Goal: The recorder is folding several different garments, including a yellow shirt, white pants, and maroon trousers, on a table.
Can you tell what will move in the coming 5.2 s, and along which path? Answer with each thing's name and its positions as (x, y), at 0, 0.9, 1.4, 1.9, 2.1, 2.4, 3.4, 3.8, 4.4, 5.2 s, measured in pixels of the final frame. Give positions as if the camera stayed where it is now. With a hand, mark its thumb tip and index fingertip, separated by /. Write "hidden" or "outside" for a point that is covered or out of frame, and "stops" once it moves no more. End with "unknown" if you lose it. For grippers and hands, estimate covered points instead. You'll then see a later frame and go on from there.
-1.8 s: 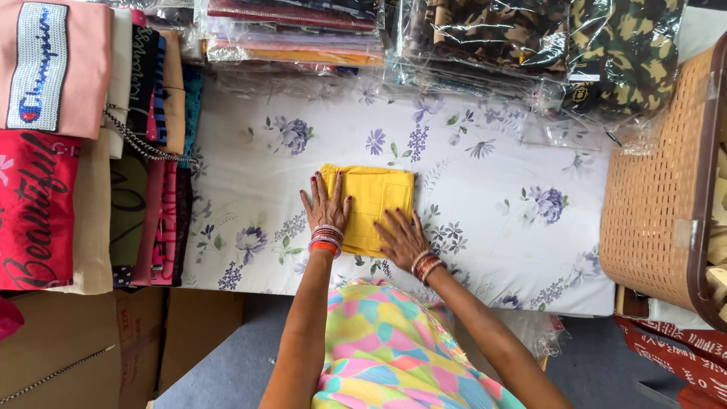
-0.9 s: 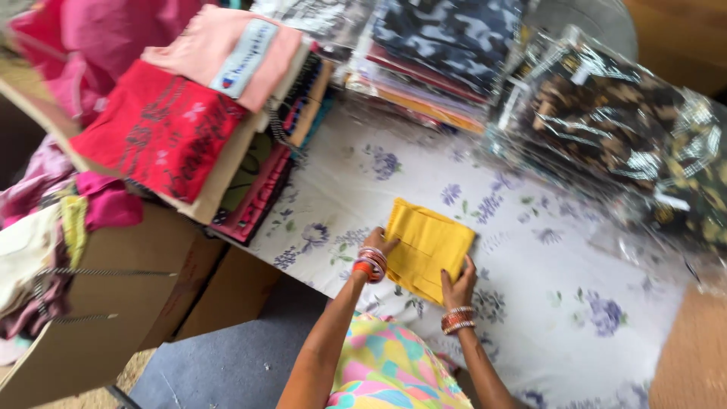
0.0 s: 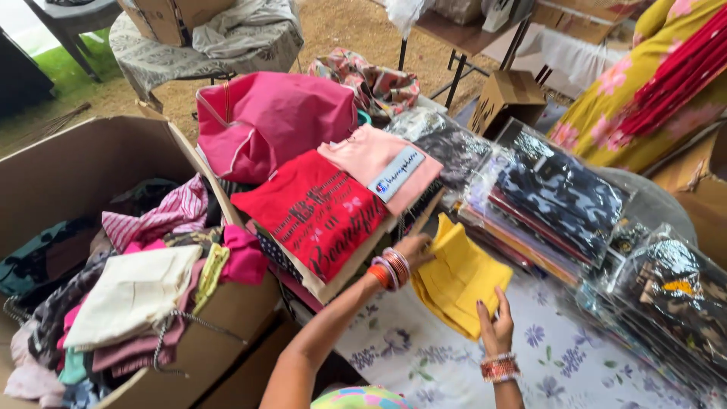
folded yellow garment: (459, 278) (407, 153) (396, 152) stops
off-white drawstring cargo pants: (136, 293) (136, 293) (136, 293) (136, 293) (136, 293) (149, 265) (379, 316) (601, 366) (531, 362) (567, 292)
left hand: (434, 257)/(429, 244) (376, 143)/(373, 133) (303, 184)/(301, 175) (178, 293)/(166, 294) (171, 297)/(164, 295) (185, 303)/(173, 300) unknown
right hand: (480, 303)/(495, 287) (425, 174)/(439, 159) (431, 272)/(435, 254) (433, 342)/(434, 325) (435, 342)/(435, 325) (436, 343)/(436, 326) (446, 348)/(443, 334) (573, 365)/(579, 346) outside/(473, 394) (499, 378)/(536, 382)

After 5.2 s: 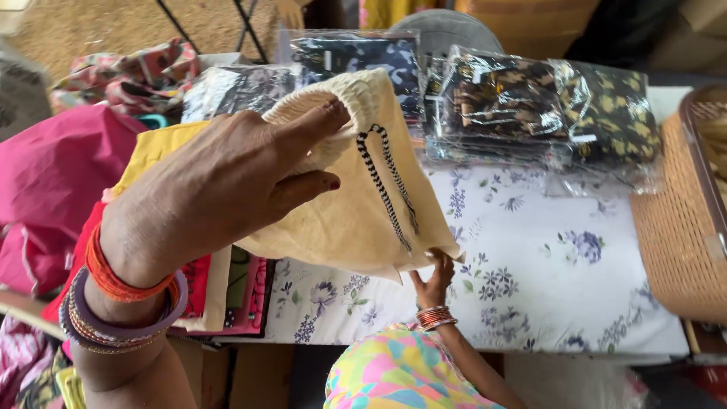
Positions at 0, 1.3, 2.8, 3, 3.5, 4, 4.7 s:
off-white drawstring cargo pants: (346, 204) (388, 244) (430, 248) (415, 254) (426, 263) (429, 266) (427, 259)
left hand: (335, 183)/(342, 115) (324, 214)/(326, 168) (360, 293)/(350, 278) (365, 295)/(349, 284) (351, 292)/(339, 277) (335, 300)/(332, 281) (325, 291)/(330, 283)
right hand: (409, 270)/(433, 251) (488, 279)/(491, 274) (412, 205)/(403, 198) (413, 181)/(410, 168) (546, 280)/(569, 281) (560, 290)/(574, 289) (551, 285)/(564, 268)

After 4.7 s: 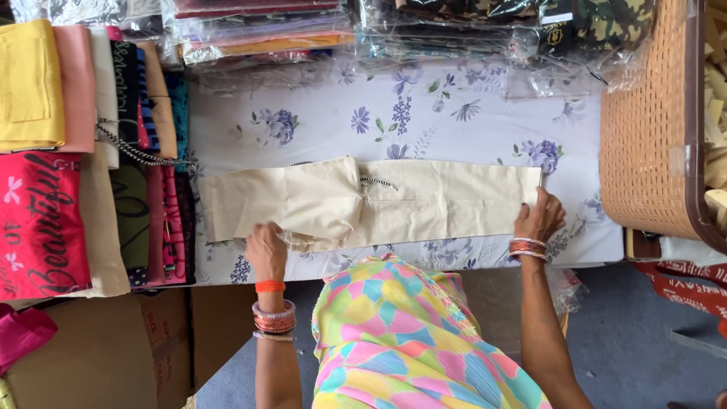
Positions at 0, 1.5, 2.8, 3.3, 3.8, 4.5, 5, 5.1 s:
off-white drawstring cargo pants: (381, 202) (379, 206) (380, 205) (385, 201) (386, 204) (380, 172) stops
left hand: (276, 235)/(280, 227) (316, 152)/(313, 157) (297, 184)/(289, 182) (299, 161)/(296, 155) (300, 162)/(297, 159) (305, 168)/(293, 158) (307, 218)/(293, 218) (303, 218)/(288, 216)
right hand: (519, 206)/(535, 188) (457, 198)/(467, 191) (458, 199)/(468, 191) (510, 189)/(519, 173) (524, 175)/(529, 170) (529, 173)/(550, 162) (523, 189)/(538, 191) (527, 186)/(539, 187)

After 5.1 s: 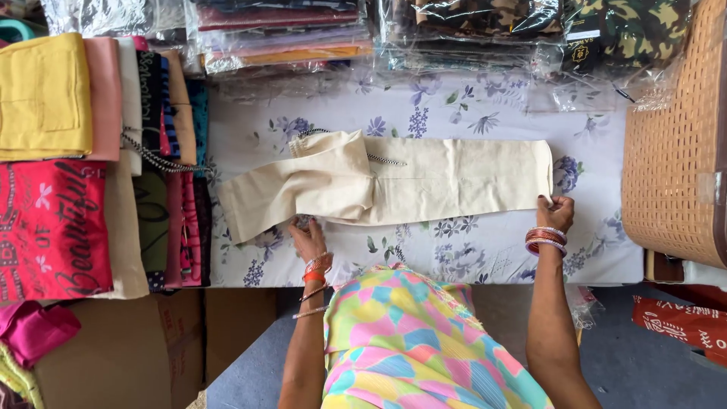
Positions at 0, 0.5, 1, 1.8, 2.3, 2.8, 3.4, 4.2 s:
off-white drawstring cargo pants: (390, 182) (392, 183) (388, 193) (411, 188) (394, 195) (392, 195) (393, 195) (400, 199)
left hand: (313, 220)/(298, 218) (307, 222)/(281, 220) (326, 231)/(317, 229) (406, 201)/(392, 174) (354, 173)/(346, 169) (336, 168)/(333, 156) (316, 165)/(311, 152) (395, 207)/(386, 177)
right hand: (541, 196)/(554, 197) (546, 203)/(565, 198) (517, 204)/(547, 192) (532, 167)/(560, 142) (526, 165)/(554, 141) (444, 191)/(459, 162) (445, 190)/(461, 161) (439, 186)/(448, 158)

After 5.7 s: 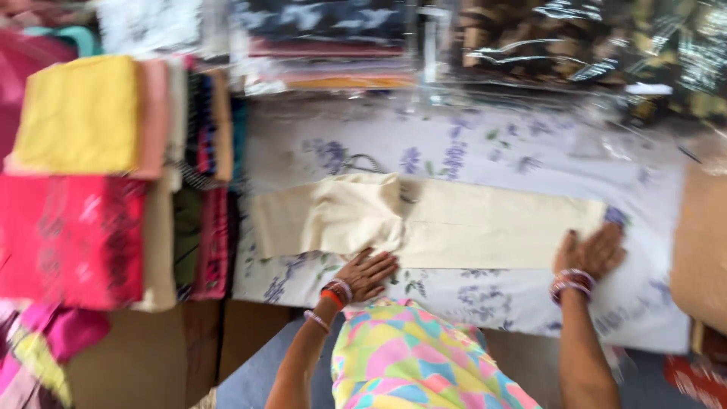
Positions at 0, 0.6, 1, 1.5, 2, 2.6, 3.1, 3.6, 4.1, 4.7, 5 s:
off-white drawstring cargo pants: (426, 224) (418, 210) (438, 223) (441, 215) (436, 212) (439, 212) (439, 212) (440, 212) (430, 227) stops
left hand: (381, 286)/(392, 262) (269, 217)/(245, 233) (409, 220)/(413, 215) (333, 231)/(314, 218) (318, 234)/(301, 230) (318, 230)/(300, 226) (316, 231)/(302, 230) (325, 225)/(305, 227) (305, 243)/(286, 241) (411, 254)/(411, 224) (395, 261)/(392, 229)
right hand: (569, 231)/(612, 223) (564, 227)/(604, 219) (582, 230)/(587, 209) (520, 228)/(529, 213) (577, 233)/(592, 224) (580, 248)/(594, 241) (573, 256)/(589, 252) (562, 251)/(584, 252) (557, 264)/(573, 262) (420, 246)/(428, 217) (547, 220)/(582, 202)

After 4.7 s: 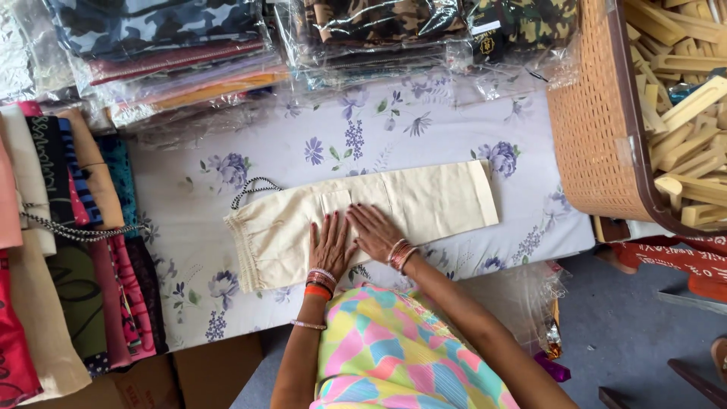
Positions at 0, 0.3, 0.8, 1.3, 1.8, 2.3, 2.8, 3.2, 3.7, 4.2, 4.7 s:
left hand: (355, 244)/(345, 216) (342, 255)/(329, 227) (280, 202)/(270, 189) (241, 186)/(236, 180) (264, 204)/(273, 179) (248, 189)/(223, 186) (257, 206)/(243, 186) (265, 205)/(244, 184) (274, 229)/(255, 209) (282, 225)/(262, 205) (301, 266)/(284, 244)
right hand: (361, 234)/(358, 204) (462, 170)/(483, 144) (450, 176)/(466, 151) (452, 177)/(468, 151) (447, 178)/(455, 153) (441, 179)/(452, 155) (454, 175)/(476, 148) (440, 175)/(465, 154) (387, 197)/(398, 165) (449, 173)/(473, 150) (414, 217)/(430, 188)

